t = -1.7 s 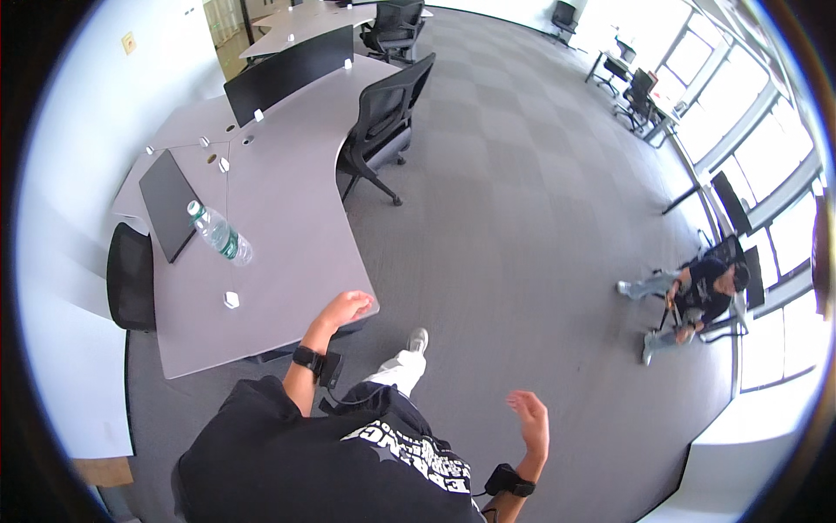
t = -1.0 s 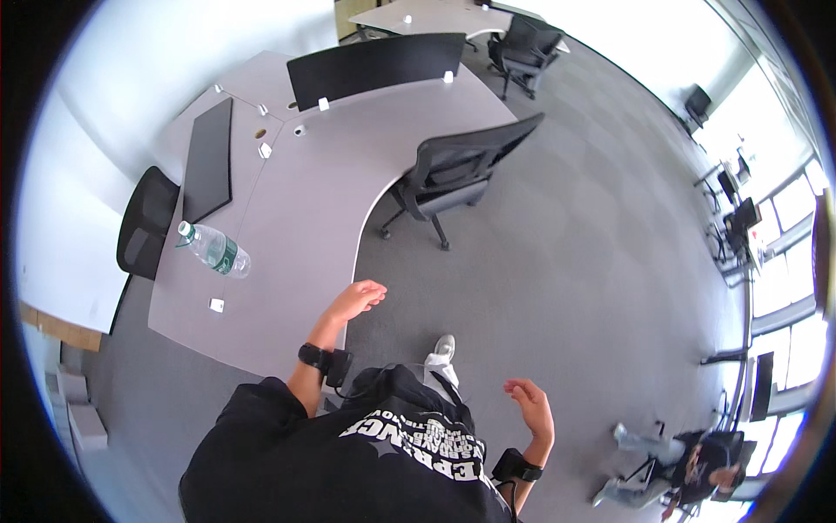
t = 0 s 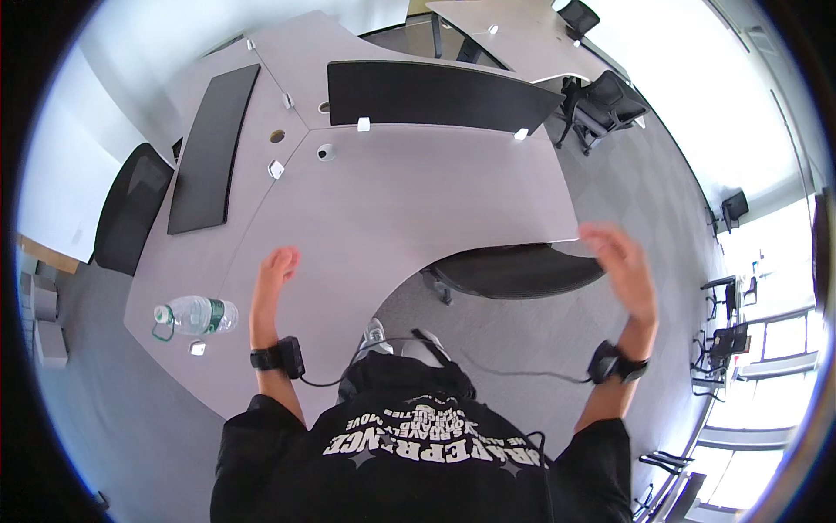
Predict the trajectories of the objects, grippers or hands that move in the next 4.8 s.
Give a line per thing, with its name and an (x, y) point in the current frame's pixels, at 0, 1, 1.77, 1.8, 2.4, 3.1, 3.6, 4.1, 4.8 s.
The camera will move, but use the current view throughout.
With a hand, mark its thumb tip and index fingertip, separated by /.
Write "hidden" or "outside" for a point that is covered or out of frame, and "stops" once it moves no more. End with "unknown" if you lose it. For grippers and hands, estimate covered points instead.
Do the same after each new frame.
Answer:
black desk divider panel: (441, 95) (434, 99) (434, 99) (435, 97) (431, 82) (347, 251) (301, 516) outside outside
left hand: (287, 252)/(296, 253) (330, 69)/(310, 80) (308, 82)/(309, 91) (309, 83)/(310, 92) (294, 69)/(297, 78) (187, 427)/(200, 419) outside outside outside
right hand: (596, 243)/(585, 233) (556, 97)/(560, 111) (567, 87)/(566, 92) (569, 83)/(568, 88) (577, 68)/(577, 73) (503, 72)/(503, 77) (162, 345)/(177, 334) (157, 441)/(158, 436) (116, 422)/(119, 417)

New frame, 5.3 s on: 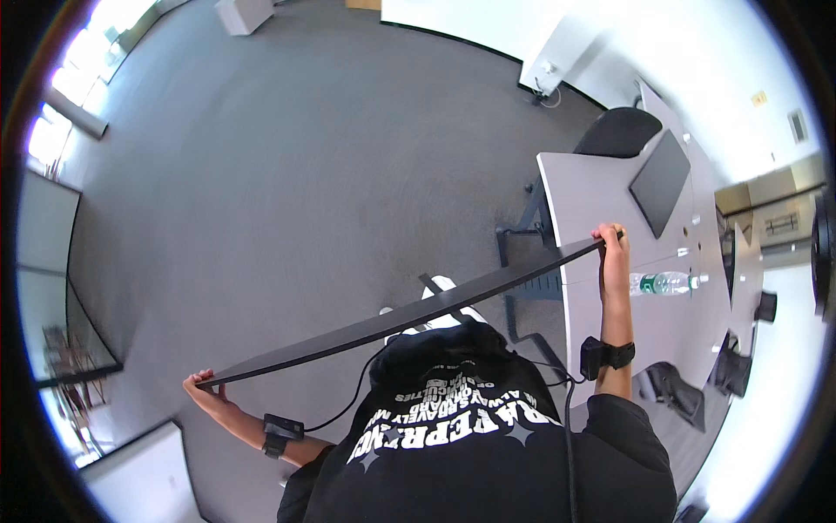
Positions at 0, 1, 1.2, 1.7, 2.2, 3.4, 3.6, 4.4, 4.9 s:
black desk divider panel: (421, 312) (466, 76) (482, 51) (555, 28) (610, 48) (686, 117) (682, 136) (677, 152) (672, 164)
left hand: (188, 377)/(196, 378) (267, 60)/(267, 68) (318, 15)/(318, 22) outside outside (686, 77)/(681, 78) (691, 101)/(687, 101) (689, 121)/(686, 121) (679, 133)/(683, 135)
right hand: (604, 225)/(603, 230) (588, 94)/(590, 99) (598, 86)/(601, 93) (650, 102)/(645, 109) (684, 121)/(674, 127) (693, 183)/(689, 185) (676, 196)/(672, 199) (663, 202)/(659, 204) (664, 214)/(657, 224)

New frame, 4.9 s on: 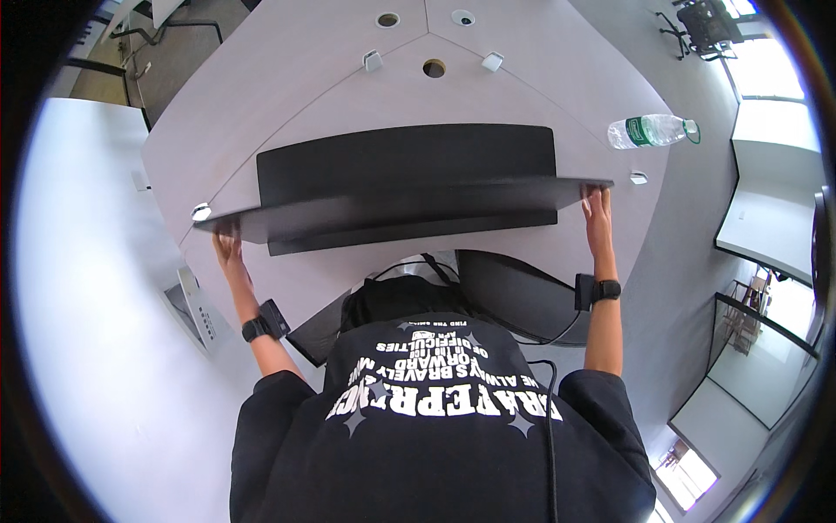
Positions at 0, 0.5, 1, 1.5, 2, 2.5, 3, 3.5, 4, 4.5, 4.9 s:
black desk divider panel: (408, 205) (409, 189) (412, 189) (405, 191) (412, 191) (415, 187) (429, 174) stops
left hand: (237, 237)/(218, 225) (263, 199)/(256, 191) (267, 204)/(262, 197) (265, 217)/(254, 209) (282, 251)/(271, 248) (281, 247)/(265, 241) (328, 171)/(323, 150) (509, 307)/(515, 292) (563, 348)/(563, 329) (628, 337)/(626, 324) (635, 279)/(627, 271)
right hand: (603, 193)/(595, 183) (553, 163)/(559, 146) (542, 157)/(555, 142) (537, 170)/(553, 145) (546, 181)/(563, 194) (551, 187)/(568, 180) (688, 342)/(704, 324) (591, 466)/(602, 460) (560, 472)/(565, 465) (622, 436)/(624, 427) (650, 397)/(648, 389)

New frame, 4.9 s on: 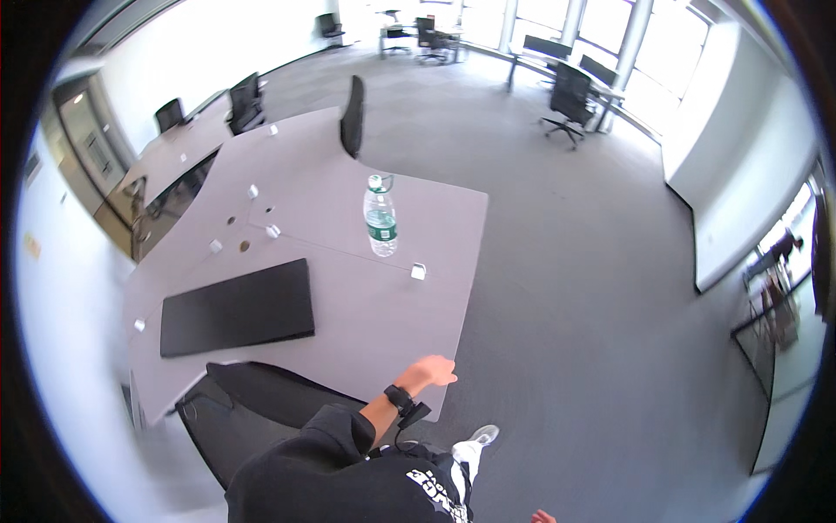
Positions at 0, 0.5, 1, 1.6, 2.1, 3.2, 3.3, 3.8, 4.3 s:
left hand: (454, 378)/(446, 374) (461, 361)/(452, 363) (465, 279)/(462, 285) (540, 145)/(540, 149) (475, 118)/(475, 121) (485, 58)/(486, 60) (480, 58)/(481, 60) (484, 49)/(485, 50) (508, 45)/(509, 46)
right hand: outside/(541, 513) (654, 365)/(653, 358) (634, 263)/(628, 262) (620, 196)/(616, 200) (565, 116)/(561, 118) (543, 74)/(543, 76) (539, 68)/(537, 71) (535, 60)/(535, 63) (540, 60)/(540, 63)

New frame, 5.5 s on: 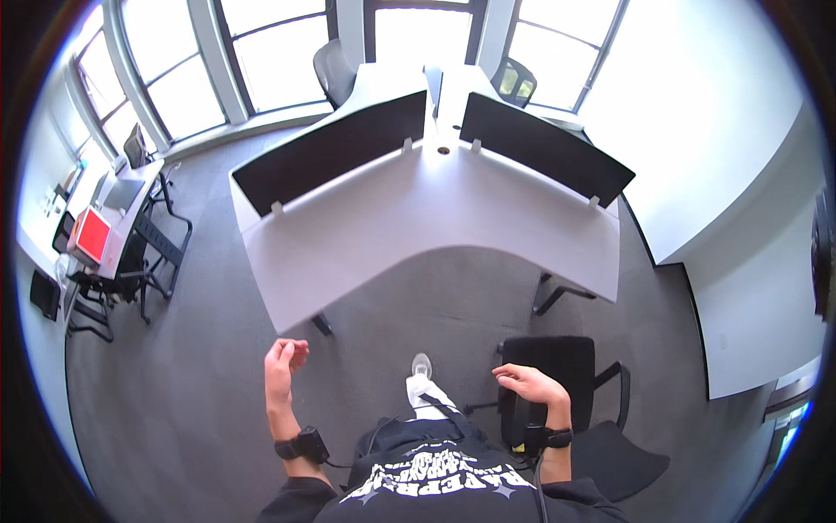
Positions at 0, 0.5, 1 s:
left hand: (289, 344)/(297, 347) (254, 266)/(260, 266) (230, 183)/(223, 199)
right hand: (502, 380)/(497, 373) (465, 232)/(461, 232) (431, 143)/(430, 143)

